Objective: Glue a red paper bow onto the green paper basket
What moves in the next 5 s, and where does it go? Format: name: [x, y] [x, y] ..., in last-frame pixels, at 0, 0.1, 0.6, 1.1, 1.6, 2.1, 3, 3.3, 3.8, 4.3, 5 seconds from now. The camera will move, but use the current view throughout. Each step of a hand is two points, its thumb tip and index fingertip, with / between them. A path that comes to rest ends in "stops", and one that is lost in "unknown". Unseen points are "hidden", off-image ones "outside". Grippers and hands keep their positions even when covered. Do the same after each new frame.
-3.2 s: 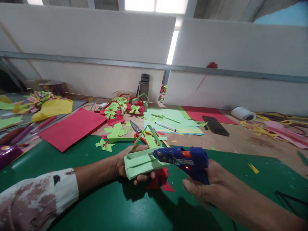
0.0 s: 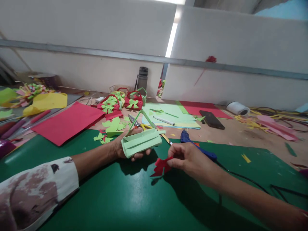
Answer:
green paper basket: [141, 142] [142, 144] [145, 153] [146, 155] [147, 157] [147, 157] [147, 157] [147, 156] [147, 156] [147, 156] [153, 165]
red paper bow: [162, 167] [164, 165] [153, 158] [153, 161] [154, 162] [154, 162] [154, 162] [154, 162] [153, 161] [153, 160] [159, 171]
left hand: [143, 128]/[156, 143] [144, 130]/[156, 145] [150, 138]/[159, 156] unknown
right hand: [170, 162]/[171, 163] [171, 158]/[172, 160] [160, 150]/[159, 154] [158, 151]/[158, 156] [159, 151]/[158, 154] [159, 151]/[159, 151] [158, 150]/[160, 145] [158, 149]/[159, 144] [157, 150]/[160, 145] [157, 149]/[159, 142] [165, 156]/[167, 143]

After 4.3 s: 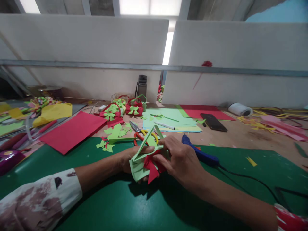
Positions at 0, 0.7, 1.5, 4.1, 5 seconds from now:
green paper basket: [147, 162] [152, 173] [147, 158] hidden [135, 114]
red paper bow: [153, 166] [158, 177] [151, 158] hidden [135, 115]
left hand: [156, 147]/[162, 169] [159, 155]/[166, 179] [148, 138]/[158, 161] [138, 131]/[141, 128] [169, 130]/[166, 134]
right hand: [157, 154]/[159, 147] [164, 162]/[165, 148] [204, 185]/[200, 188] unknown

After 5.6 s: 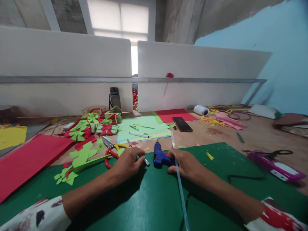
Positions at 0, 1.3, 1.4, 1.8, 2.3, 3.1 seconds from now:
blue hot glue gun: [161, 157] [132, 133] [131, 133] [127, 132] [125, 136] [126, 138]
long clear glue stick: [180, 182] [154, 165] [160, 164] [180, 152] [185, 142] [184, 140]
left hand: [145, 157]/[147, 160] [139, 149]/[144, 140] [139, 147]/[142, 139] [138, 146]/[138, 143] [140, 148]/[137, 141] [141, 151]/[140, 146]
right hand: [172, 170]/[172, 161] [140, 148]/[144, 148] [146, 144]/[143, 144] [173, 144]/[160, 136] [181, 129]/[169, 135] [176, 128]/[166, 137]

